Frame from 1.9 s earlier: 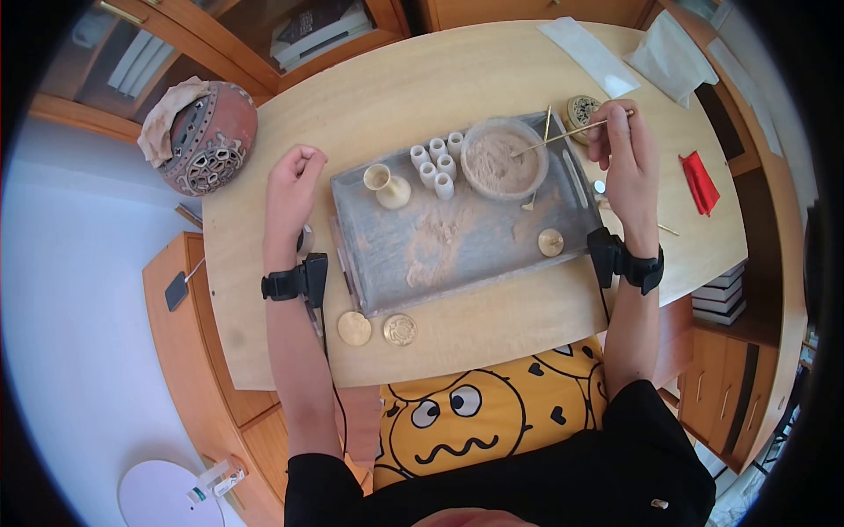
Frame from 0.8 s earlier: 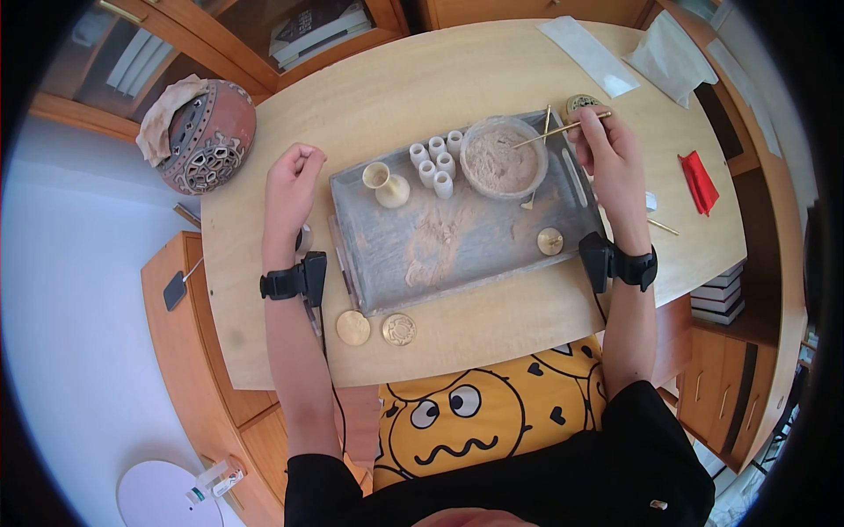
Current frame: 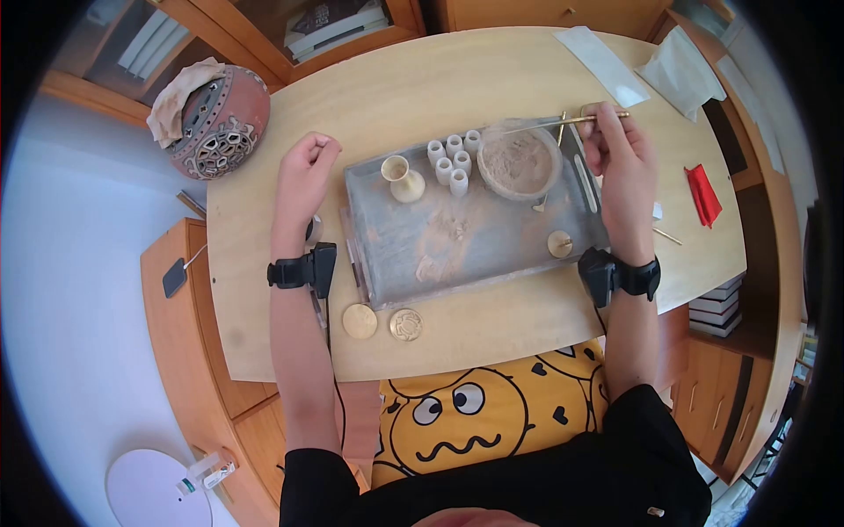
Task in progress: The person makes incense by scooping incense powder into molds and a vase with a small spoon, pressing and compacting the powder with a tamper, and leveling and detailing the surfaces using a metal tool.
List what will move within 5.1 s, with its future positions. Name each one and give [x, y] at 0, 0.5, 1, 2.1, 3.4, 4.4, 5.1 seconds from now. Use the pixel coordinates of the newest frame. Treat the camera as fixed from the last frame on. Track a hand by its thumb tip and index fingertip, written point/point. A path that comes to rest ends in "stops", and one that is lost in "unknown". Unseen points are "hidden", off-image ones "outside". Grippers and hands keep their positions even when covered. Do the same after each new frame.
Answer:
long-handled small brass spoon: [563, 123] [465, 139] [472, 144] [577, 138] [456, 147] [444, 176] [541, 126]
right hand: [603, 108]/[582, 114] [505, 114]/[487, 124] [498, 144]/[487, 143] [612, 116]/[595, 126] [479, 137]/[475, 140] [456, 188]/[463, 178] [570, 128]/[561, 126]

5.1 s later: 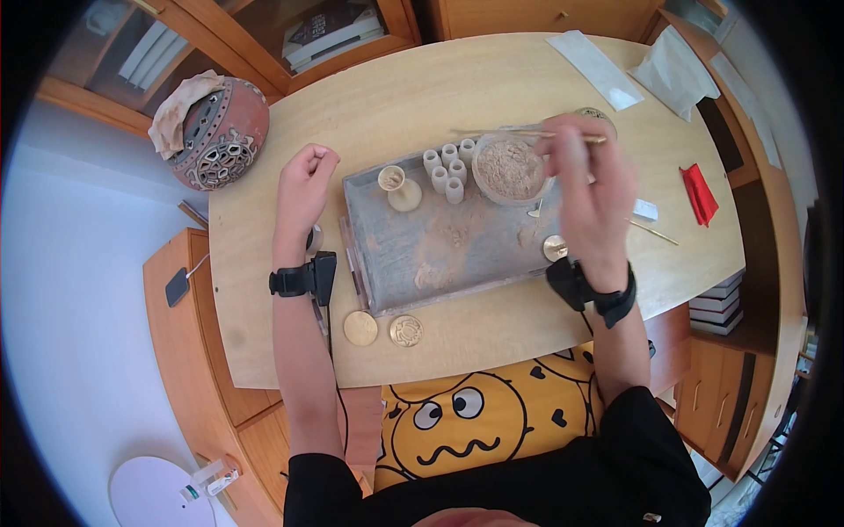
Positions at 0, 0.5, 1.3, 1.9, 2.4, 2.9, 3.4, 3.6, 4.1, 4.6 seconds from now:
long-handled small brass spoon: [530, 133] [564, 145] [552, 128] [459, 144] [443, 164] [439, 184] [591, 129] [582, 137] [570, 144] [556, 132]
right hand: [559, 134]/[549, 132] [586, 126]/[575, 137] [590, 109]/[573, 119] [492, 116]/[476, 130] [461, 160]/[465, 158] [456, 194]/[459, 185] [620, 116]/[606, 122] [607, 123]/[596, 130] [599, 121]/[585, 132] [593, 115]/[575, 124]

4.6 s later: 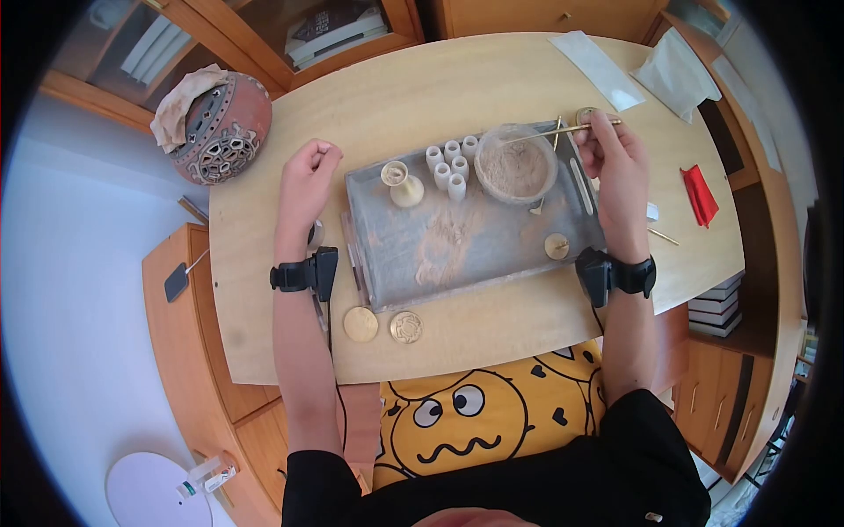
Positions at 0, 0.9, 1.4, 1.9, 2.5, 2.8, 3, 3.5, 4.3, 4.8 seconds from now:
long-handled small brass spoon: [559, 130] [460, 147] [458, 161] [462, 154] [573, 111] [578, 125] [584, 133] stops
left hand: [336, 151]/[337, 161] [339, 150]/[339, 160] [338, 151]/[339, 161] [338, 151]/[338, 160] [331, 148]/[332, 158] [328, 149]/[328, 158] [318, 151]/[318, 159] [321, 161]/[320, 170] [321, 162]/[324, 170] [326, 166]/[326, 174]
right hand: [596, 114]/[579, 123] [490, 129]/[477, 135] [482, 153]/[476, 151] [484, 148]/[479, 150] [599, 90]/[585, 100] [606, 96]/[594, 110] [619, 103]/[605, 117] [624, 103]/[606, 115] stops

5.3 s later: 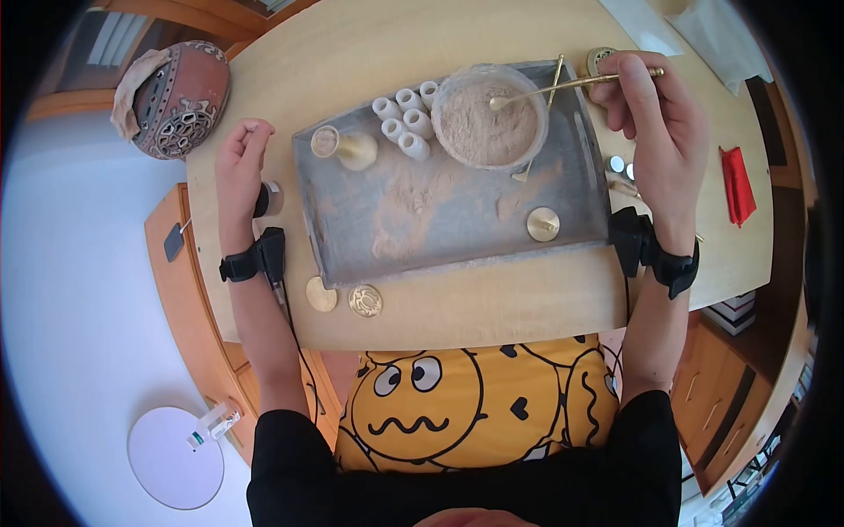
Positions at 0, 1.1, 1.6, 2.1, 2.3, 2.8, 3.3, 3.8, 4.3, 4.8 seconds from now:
long-handled small brass spoon: [575, 84] [529, 26] [509, 25] [504, 25] [502, 24] [432, 32] [413, 43] [398, 48] [438, 22] [475, 30]
right hand: [632, 63]/[604, 66] outside/[544, 4] outside/[517, 6] outside/[512, 2] outside outside outside/[414, 17] outside/[416, 25] outside/[471, 0] outside

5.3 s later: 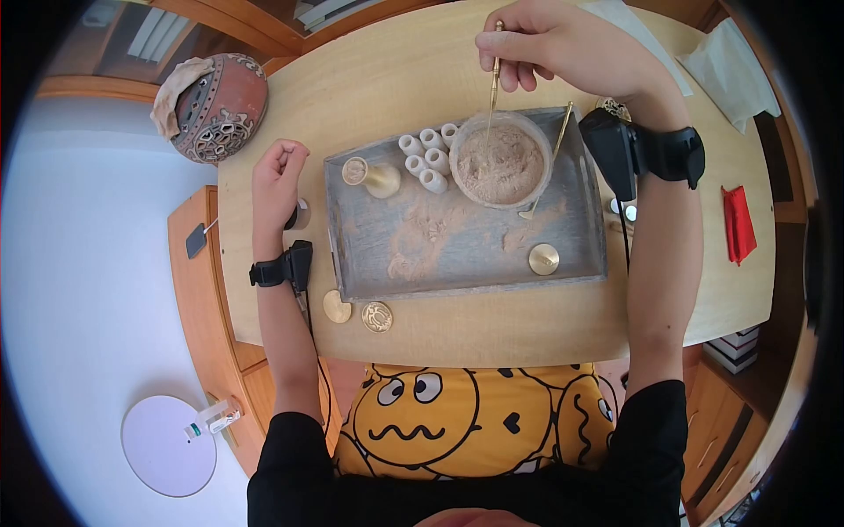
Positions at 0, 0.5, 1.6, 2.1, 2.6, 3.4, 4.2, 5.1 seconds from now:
long-handled small brass spoon: [494, 87] [490, 99] [483, 77] [456, 73] [442, 78] [482, 84] [489, 62] [456, 62]
right hand: [485, 40]/[499, 69] [477, 53]/[499, 86] [489, 7]/[499, 44] [456, 10]/[467, 45] [432, 29]/[455, 55] [481, 30]/[500, 57] outside/[507, 33] [444, 7]/[476, 36]

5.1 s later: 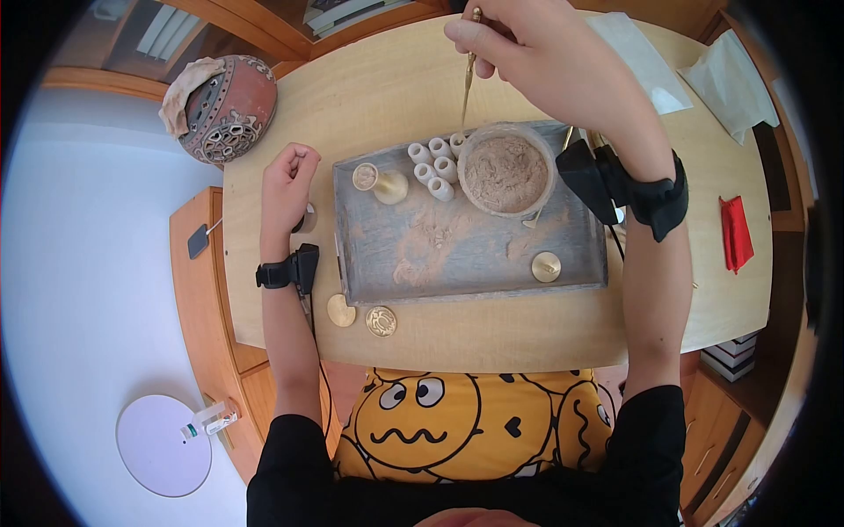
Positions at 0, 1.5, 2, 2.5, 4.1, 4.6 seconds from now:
long-handled small brass spoon: [470, 74] [490, 71] [461, 77] [440, 90] [461, 85] [443, 91]
right hand: [461, 20]/[489, 49] [498, 8]/[508, 46] [462, 25]/[476, 54] [438, 47]/[460, 57] [456, 35]/[468, 62] [433, 50]/[449, 72]

